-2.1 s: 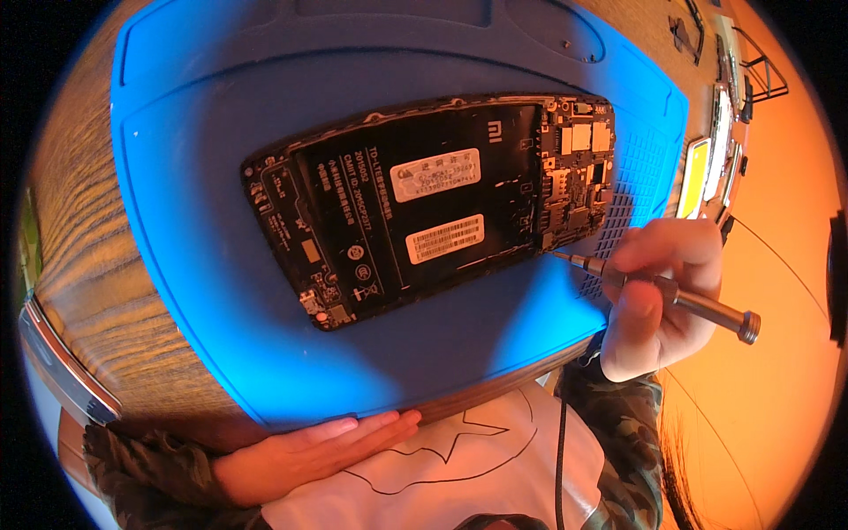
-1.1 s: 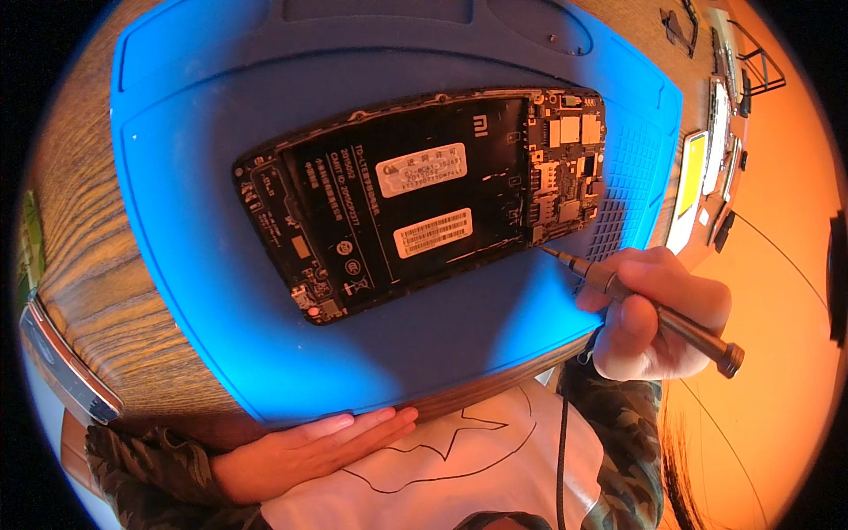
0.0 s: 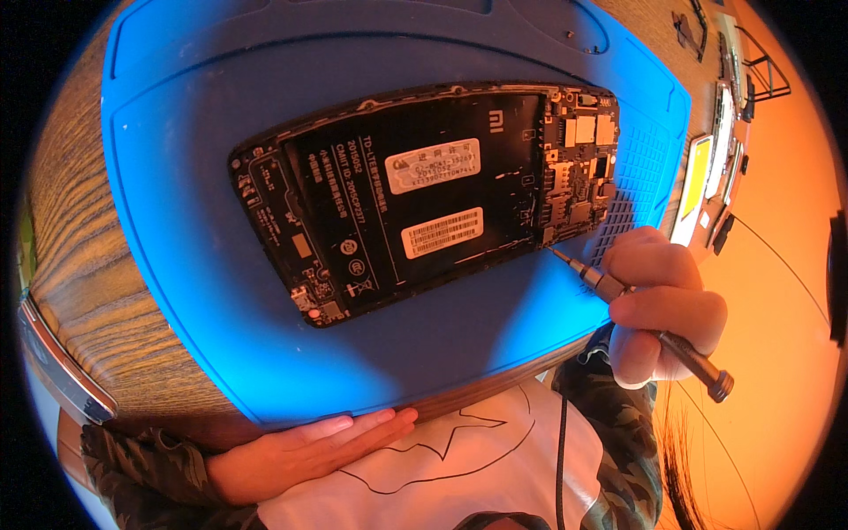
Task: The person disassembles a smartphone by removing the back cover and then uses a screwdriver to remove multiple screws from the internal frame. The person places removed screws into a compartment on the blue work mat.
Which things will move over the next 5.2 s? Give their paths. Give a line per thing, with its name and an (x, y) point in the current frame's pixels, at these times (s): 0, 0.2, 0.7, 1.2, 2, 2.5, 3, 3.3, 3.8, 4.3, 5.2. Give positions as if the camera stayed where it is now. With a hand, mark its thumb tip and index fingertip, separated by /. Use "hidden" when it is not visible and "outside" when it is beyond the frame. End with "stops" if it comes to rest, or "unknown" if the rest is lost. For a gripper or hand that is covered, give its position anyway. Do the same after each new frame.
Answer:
metal precision screwdriver: (643, 314) (645, 313) (644, 315) (688, 290) (664, 286) (618, 338) (636, 311) (641, 309) (650, 309) (648, 308) (657, 293)
right hand: (613, 365)/(627, 307) (601, 360)/(614, 303) (593, 356)/(595, 299) (680, 315)/(661, 267) (625, 298)/(626, 253) (580, 355)/(592, 305) (574, 320)/(592, 294) (582, 335)/(601, 281) (606, 338)/(604, 308) (608, 362)/(636, 330) (604, 321)/(656, 268)

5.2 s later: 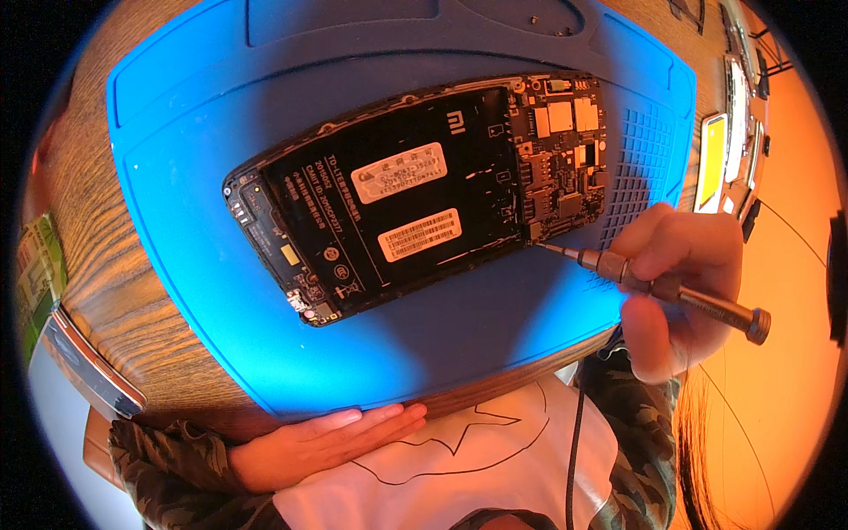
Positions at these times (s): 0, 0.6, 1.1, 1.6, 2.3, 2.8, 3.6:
metal precision screwdriver: (656, 285) (622, 271) (656, 293) (638, 296) (649, 287) stops
left hand: (339, 427)/(411, 418) (343, 429)/(412, 420) (340, 425)/(409, 421) (341, 428)/(408, 423) (350, 433)/(407, 418) stops
right hand: (601, 317)/(651, 257) (592, 321)/(647, 252) (667, 357)/(654, 303) (621, 353)/(621, 301) (626, 341)/(679, 299) (621, 337)/(652, 303) (612, 330)/(669, 270)

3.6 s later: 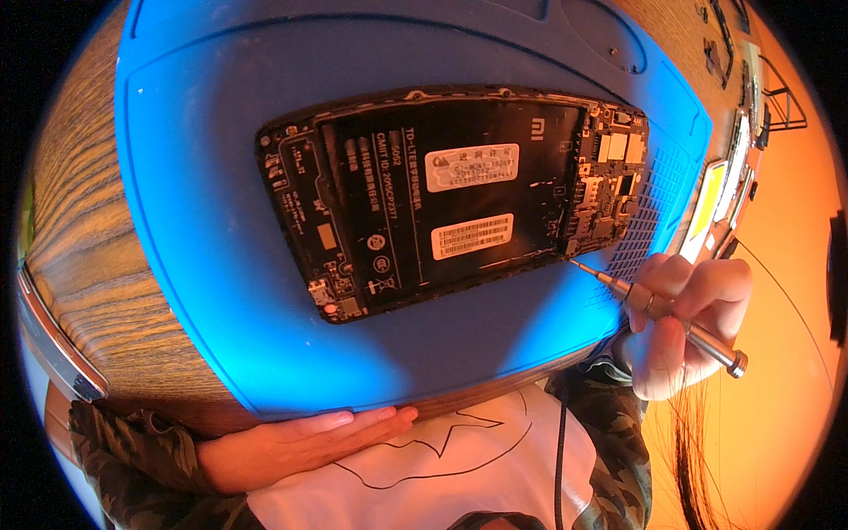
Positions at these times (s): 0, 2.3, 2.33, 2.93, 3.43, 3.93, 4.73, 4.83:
metal precision screwdriver: (660, 311) (637, 337) (636, 337) (715, 131) (761, 150) (726, 217) (738, 210) (739, 210)
right hand: (619, 346)/(681, 297) (563, 262)/(588, 252) (563, 262)/(587, 251) (653, 97)/(653, 69) (728, 95)/(701, 61) (711, 195)/(710, 181) (748, 206)/(711, 162) (751, 212)/(721, 170)

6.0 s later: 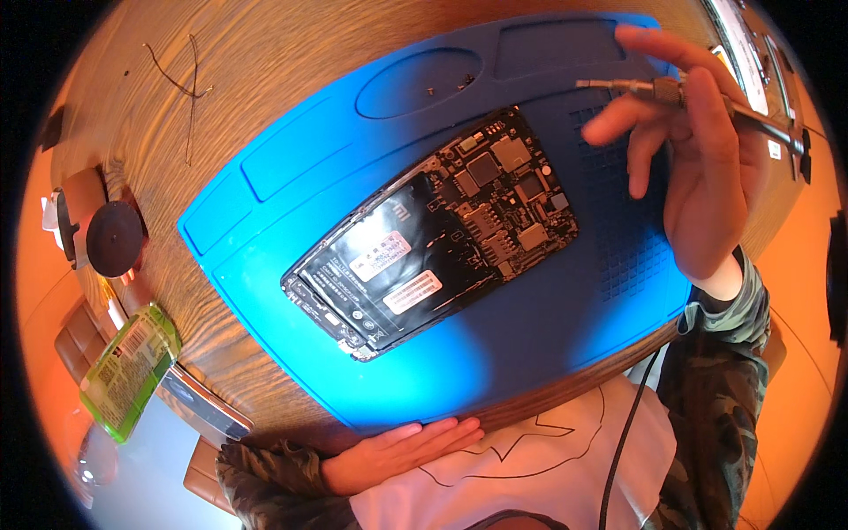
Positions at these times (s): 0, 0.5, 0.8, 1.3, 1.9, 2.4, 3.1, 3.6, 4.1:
metal precision screwdriver: (689, 97) (537, 233) (446, 209) (714, 291) (611, 193) (792, 209) (551, 169) (531, 200) (480, 181)
opened black smartphone: (431, 238) (431, 238) (431, 246) (552, 265) (527, 264) (443, 370) stops
left hand: (426, 446)/(470, 430) (427, 432)/(480, 421) (430, 433)/(474, 406) (424, 429)/(471, 404) (427, 427)/(468, 402) (432, 432)/(471, 407) (419, 430)/(477, 428) (422, 435)/(473, 430) (430, 437)/(479, 430)
right hand: (710, 87)/(626, 59) (482, 331)/(490, 278) (474, 302)/(419, 270) (622, 267)/(680, 283) (575, 288)/(583, 206) (699, 237)/(683, 59) (486, 191)/(480, 178) (474, 219)/(465, 200) (460, 194)/(468, 165)

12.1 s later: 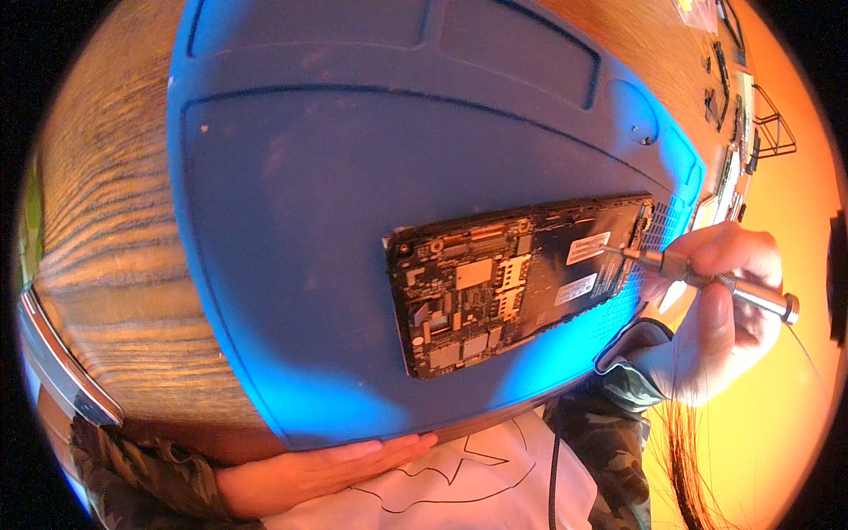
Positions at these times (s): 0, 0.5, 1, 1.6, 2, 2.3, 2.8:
metal precision screwdriver: (702, 276) (665, 257) (698, 255) (775, 219) (714, 242) stops
right hand: (707, 301)/(707, 249) (573, 279)/(636, 288) (632, 230)/(688, 238) (775, 210)/(777, 162) (737, 253)/(697, 226) (727, 240)/(690, 217) (728, 248)/(691, 218)

